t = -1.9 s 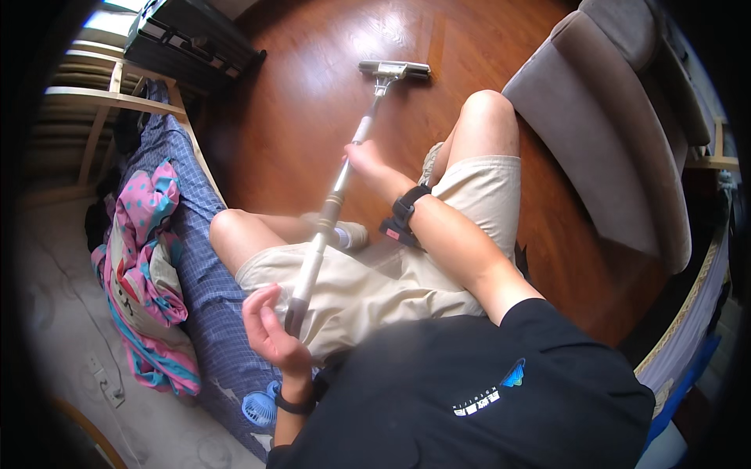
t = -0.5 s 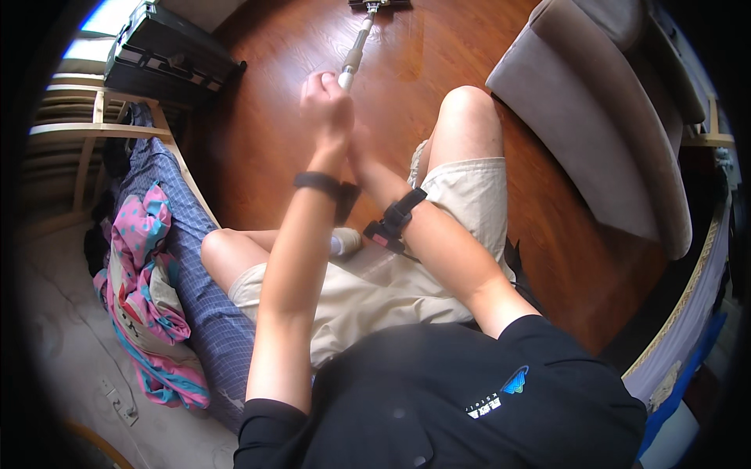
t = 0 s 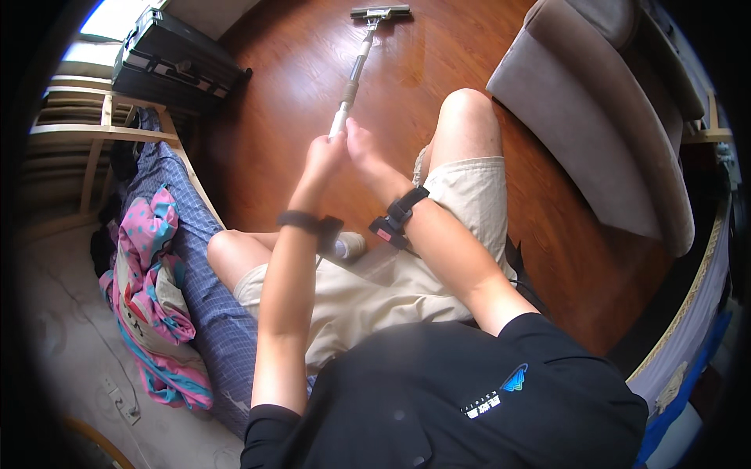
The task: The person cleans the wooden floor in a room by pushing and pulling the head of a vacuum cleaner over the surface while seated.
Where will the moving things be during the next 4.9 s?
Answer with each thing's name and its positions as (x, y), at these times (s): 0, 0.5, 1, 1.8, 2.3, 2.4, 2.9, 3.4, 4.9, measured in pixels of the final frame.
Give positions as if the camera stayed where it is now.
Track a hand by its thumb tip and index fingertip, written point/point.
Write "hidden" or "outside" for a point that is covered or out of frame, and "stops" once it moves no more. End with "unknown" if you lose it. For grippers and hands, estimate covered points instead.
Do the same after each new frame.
sponge mop with silver and white pole: (365, 49) (363, 103) (373, 88) (365, 71) (338, 147) (336, 135) (327, 50) (328, 124) (268, 88)
left hand: (342, 128)/(343, 145) (326, 242)/(321, 240) (358, 212)/(356, 212) (335, 176)/(345, 191) (335, 174)/(336, 174) (332, 176)/(333, 176) (325, 177)/(326, 178) (330, 180)/(331, 181) (324, 184)/(325, 186)
right hand: (347, 115)/(337, 134) (335, 134)/(336, 147) (352, 130)/(354, 139) (361, 154)/(365, 156) (389, 266)/(395, 262) (389, 248)/(394, 248) (349, 93)/(355, 94) (413, 221)/(423, 225) (319, 115)/(327, 119)

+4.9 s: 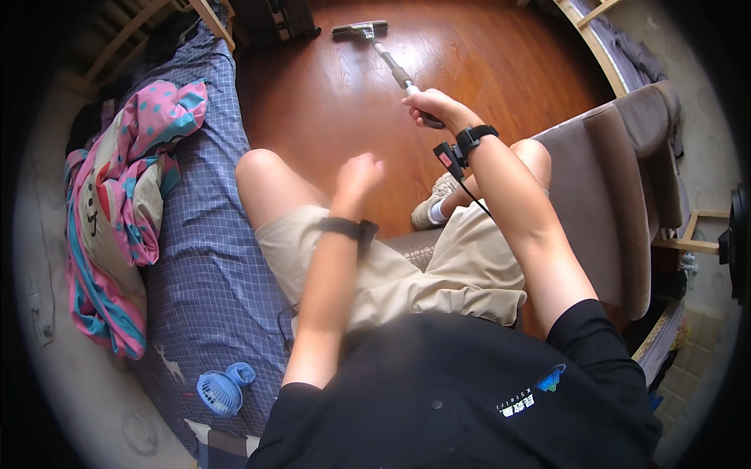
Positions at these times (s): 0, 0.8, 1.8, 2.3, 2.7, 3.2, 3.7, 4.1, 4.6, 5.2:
sponge mop with silver and white pole: (381, 50) (416, 137) (413, 92) (414, 104) (403, 51) (402, 108) (381, 124) (356, 86) (354, 82) (387, 153)
left hand: (382, 159)/(376, 162) (407, 163)/(400, 168) (387, 160)/(378, 165) (402, 162)/(392, 167) (386, 162)/(377, 167) (401, 162)/(391, 169) (407, 164)/(397, 161) (391, 153)/(378, 148) (374, 160)/(361, 143) (415, 180)/(417, 158)
right hand: (409, 100)/(415, 106) (470, 270)/(470, 274) (472, 178)/(472, 189) (453, 203)/(451, 211) (433, 104)/(436, 114) (460, 227)/(462, 223) (454, 248)/(458, 244) (406, 170)/(417, 179) (409, 160)/(421, 167) (488, 297)/(495, 277)

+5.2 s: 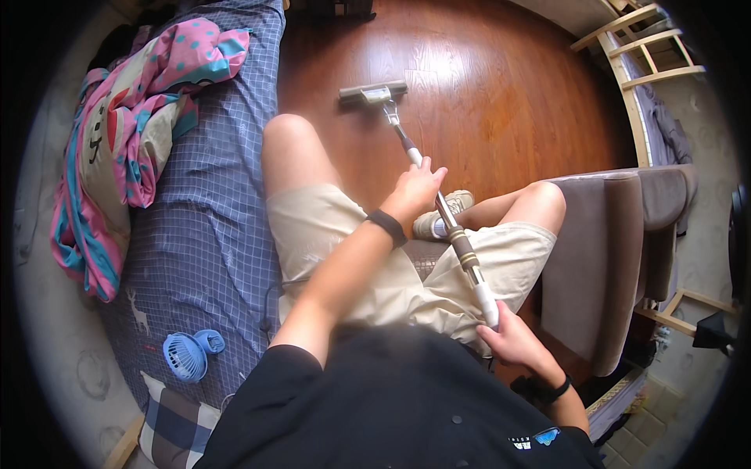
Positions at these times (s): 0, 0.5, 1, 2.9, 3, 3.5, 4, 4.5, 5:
sponge mop with silver and white pole: (415, 157) (386, 94) (379, 86) (416, 153) (418, 154) (389, 81) (405, 135) (404, 107) (414, 95)
left hand: (433, 191)/(441, 170) (416, 154)/(407, 145) (396, 162)/(391, 129) (460, 207)/(449, 219) (457, 205)/(446, 215) (422, 134)/(418, 140) (441, 168)/(434, 184) (440, 155)/(426, 169) (447, 152)/(442, 169)
right hand: (478, 324)/(487, 306) (434, 203)/(444, 212) (415, 196)/(423, 202) (482, 310)/(481, 296) (476, 305)/(477, 293) (411, 178)/(417, 185) (462, 282)/(462, 286) (438, 220)/(432, 230) (460, 196)/(449, 205)

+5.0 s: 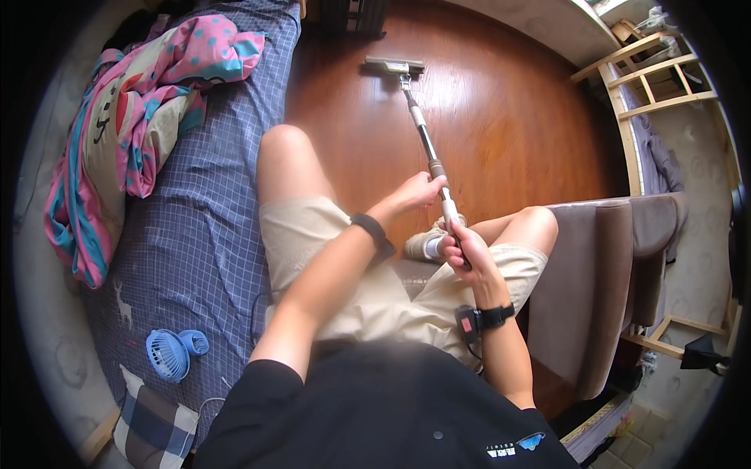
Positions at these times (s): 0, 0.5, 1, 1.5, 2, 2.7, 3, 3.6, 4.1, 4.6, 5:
sponge mop with silver and white pole: (418, 116) (428, 157) (429, 111) (435, 116) (438, 116) stops
left hand: (444, 174)/(438, 190) (460, 209)/(445, 222) (516, 367)/(545, 430) (570, 409)/(569, 428) (526, 437)/(526, 442) (541, 464)/outside (539, 464)/outside outside (565, 457)/(591, 450) (554, 460)/(571, 448) (554, 460)/(561, 454)
right hand: (454, 217)/(443, 226) (459, 289)/(447, 295) (438, 194)/(430, 203) (439, 192)/(433, 204) (436, 193)/(430, 204) stops

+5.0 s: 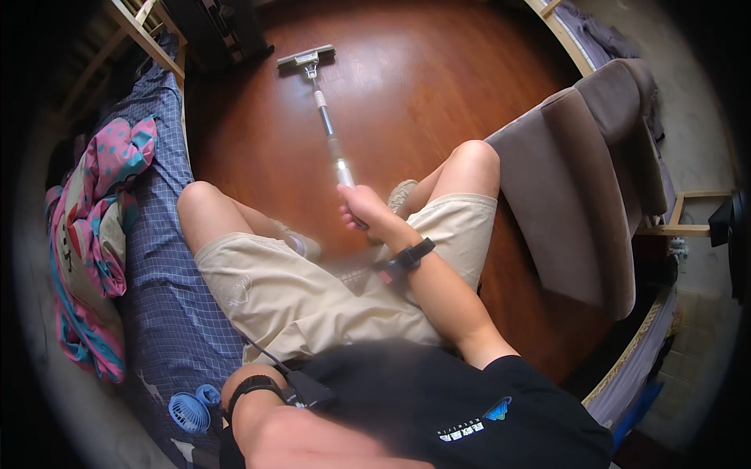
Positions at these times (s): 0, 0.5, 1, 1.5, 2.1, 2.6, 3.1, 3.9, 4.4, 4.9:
sponge mop with silver and white pole: (319, 100) (315, 101) (317, 100) (316, 101) (305, 102) (305, 112) (320, 137) (340, 81) (329, 148) (334, 137)
left hand: outside outside outside (487, 452)/(511, 423) (336, 184)/(345, 199) (342, 222)/(341, 222) (345, 284)/(340, 278) (358, 164)/(354, 166) (304, 315)/(289, 292) (295, 293)/(287, 282)
right hand: (343, 183)/(343, 195) (346, 181)/(348, 194) (346, 183)/(348, 196) (347, 181)/(348, 194) (334, 172)/(334, 198) (323, 167)/(325, 180) (314, 183)/(320, 191) (360, 150)/(345, 165) (325, 162)/(321, 179) (313, 174)/(310, 184)

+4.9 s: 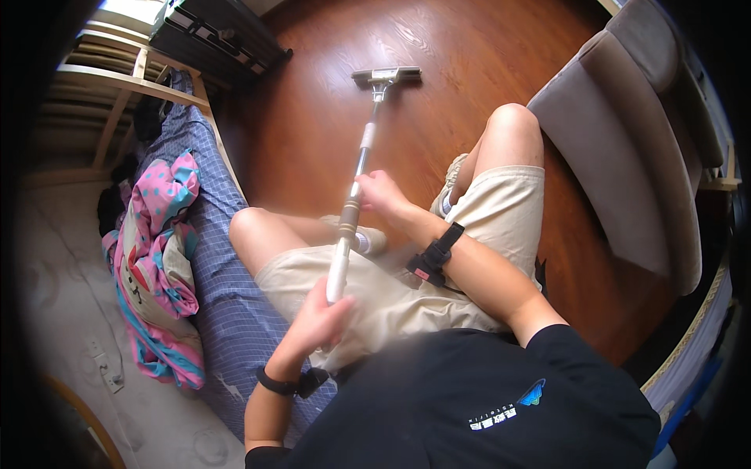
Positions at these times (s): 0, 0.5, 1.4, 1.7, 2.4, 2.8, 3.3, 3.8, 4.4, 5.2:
sponge mop with silver and white pole: (368, 135) (384, 69) (398, 161) (406, 132) (421, 58) (422, 105) (413, 134) (445, 68) (441, 95) (441, 96)
left hand: (354, 296)/(346, 285) (376, 166)/(370, 174) (364, 336)/(353, 311) (375, 295)/(365, 280) (401, 152)/(398, 159) (384, 241)/(375, 233) (357, 289)/(350, 272) (403, 166)/(396, 169) (391, 218)/(380, 214) (378, 226)/(368, 213)
right hand: (357, 173)/(358, 183) (377, 151)/(364, 166) (373, 171)/(379, 180) (380, 156)/(390, 162) (413, 133)/(390, 148) (392, 143)/(387, 156) (386, 156)/(389, 165) (412, 130)/(396, 145) (400, 137)/(394, 153) (395, 141)/(397, 150)

